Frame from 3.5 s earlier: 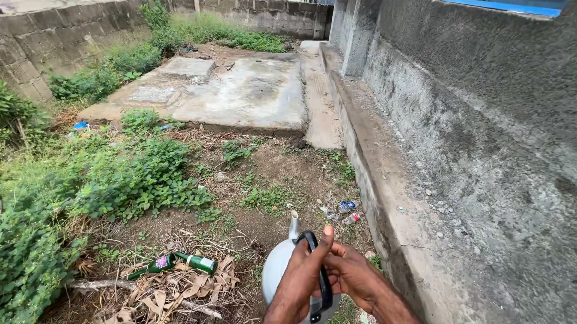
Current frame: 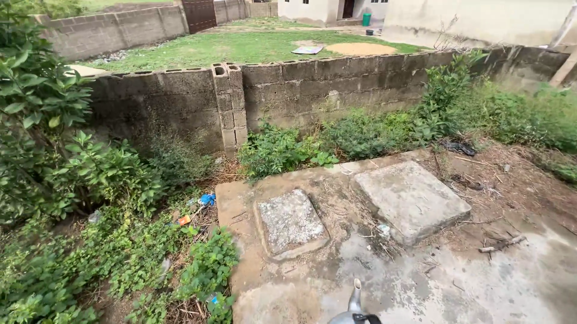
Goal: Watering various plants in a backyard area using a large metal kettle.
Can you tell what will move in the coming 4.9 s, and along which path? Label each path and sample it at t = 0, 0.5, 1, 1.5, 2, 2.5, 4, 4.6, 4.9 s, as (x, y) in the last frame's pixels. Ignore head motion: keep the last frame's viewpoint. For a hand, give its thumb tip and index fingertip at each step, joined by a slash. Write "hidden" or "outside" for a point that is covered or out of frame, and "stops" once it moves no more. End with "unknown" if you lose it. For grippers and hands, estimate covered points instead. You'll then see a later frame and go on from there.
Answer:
silver metal kettle with black handle: hidden (362, 218) (339, 165) (316, 121) (304, 114) (295, 115) (296, 121) (295, 115) (296, 115)

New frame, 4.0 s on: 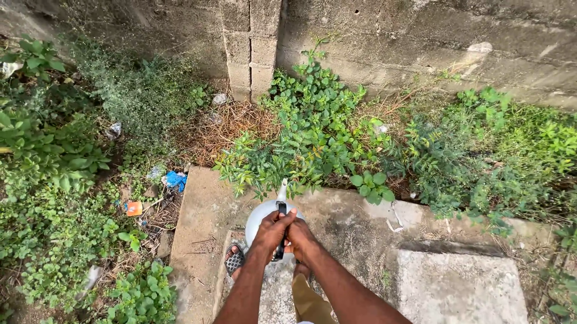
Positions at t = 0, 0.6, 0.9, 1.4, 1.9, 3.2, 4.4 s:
silver metal kettle with black handle: (275, 230) (277, 216) (280, 215) (274, 212) (280, 212) (298, 199) (296, 197)
left hand: (294, 211)/(292, 218) (292, 188)/(291, 200) (290, 182)/(292, 197) (297, 186)/(294, 200) (301, 180)/(294, 195) (322, 166)/(308, 180) (305, 162)/(302, 177)
right hand: (281, 213)/(276, 221) (279, 196)/(275, 203) (278, 195)/(275, 202) (285, 194)/(278, 202) (289, 188)/(282, 197) (301, 172)/(294, 182) (288, 175)/(287, 183)

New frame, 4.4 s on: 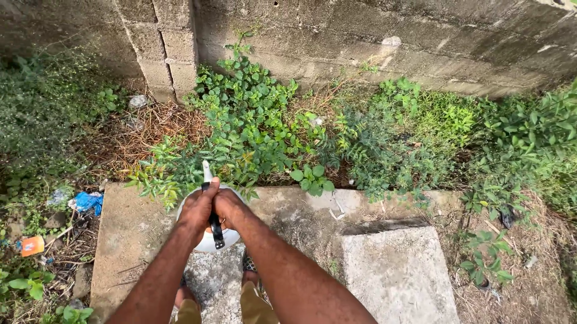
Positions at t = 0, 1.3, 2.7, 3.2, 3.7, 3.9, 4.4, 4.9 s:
silver metal kettle with black handle: (211, 219) (214, 224) (167, 233) (182, 228) (187, 227) (190, 226) (193, 225) (187, 217)
left hand: (214, 180)/(218, 195) (218, 189)/(215, 198) (173, 203)/(176, 212) (192, 197)/(193, 205) (201, 195)/(201, 203) (202, 196)/(201, 204) (205, 191)/(203, 202) (205, 192)/(204, 200)
right hand: (203, 195)/(202, 204) (200, 199)/(201, 209) (168, 208)/(164, 216) (181, 204)/(180, 213) (191, 202)/(187, 208) (195, 201)/(195, 211) (191, 198)/(191, 207) (195, 196)/(191, 203)

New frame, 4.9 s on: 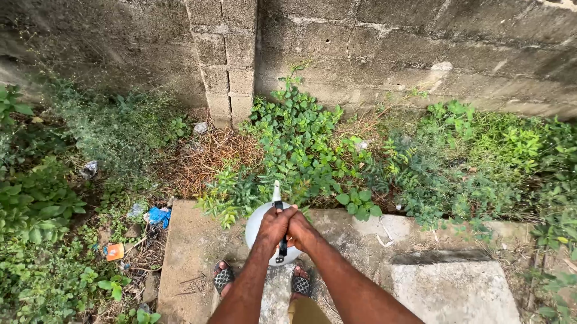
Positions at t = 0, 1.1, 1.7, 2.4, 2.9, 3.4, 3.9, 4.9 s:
silver metal kettle with black handle: (275, 233) (278, 230) (282, 224) (271, 221) (266, 220) (266, 225) (258, 230) (271, 237)
left hand: (295, 210)/(290, 217) (299, 205)/(291, 213) (302, 201)/(294, 207) (280, 193)/(275, 203) (267, 196)/(263, 206) (265, 199)/(264, 207) (258, 202)/(258, 210) (286, 210)/(283, 218)
right hand: (278, 214)/(273, 220) (282, 207)/(278, 214) (284, 205)/(282, 213) (264, 202)/(262, 209) (256, 208)/(258, 214) (255, 212)/(257, 219) (250, 215)/(249, 221) (272, 216)/(270, 223)

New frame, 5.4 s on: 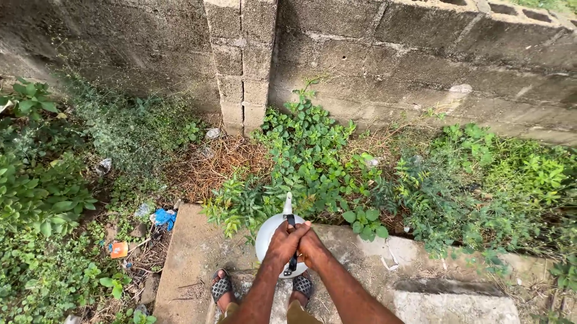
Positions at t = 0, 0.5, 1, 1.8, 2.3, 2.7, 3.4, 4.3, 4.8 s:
silver metal kettle with black handle: (285, 245) (284, 253) (282, 254) (282, 261) (279, 253) (278, 252) (276, 250) (277, 252) (274, 256)
left hand: (308, 224)/(299, 230) (309, 231)/(299, 235) (309, 233)/(298, 237) (306, 239)/(294, 245) (304, 228)/(291, 233) (301, 229)/(291, 235) (299, 226)/(288, 232) (298, 227)/(288, 235) (292, 230)/(285, 238)
right hand: (290, 225)/(285, 230) (291, 232)/(286, 237) (292, 232)/(286, 240) (287, 240)/(282, 248) (285, 232)/(279, 239) (282, 231)/(279, 238) (281, 227)/(276, 235) (282, 233)/(276, 238) (276, 235)/(270, 242)

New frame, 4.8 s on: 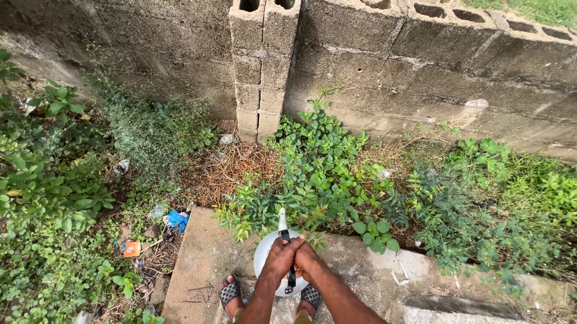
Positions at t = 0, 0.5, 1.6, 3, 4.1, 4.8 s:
silver metal kettle with black handle: (283, 262) (278, 259) (283, 261) (293, 263) (289, 263) (289, 275)
left hand: (302, 237)/(294, 244) (291, 236)/(281, 241) (304, 237)/(294, 243) (318, 238)/(305, 240) (310, 243)/(302, 247) (310, 249)/(301, 253)
right hand: (286, 241)/(279, 248) (275, 237)/(273, 247) (288, 236)/(284, 243) (299, 239)/(294, 245) (292, 242)/(290, 248) (292, 249)/(292, 260)

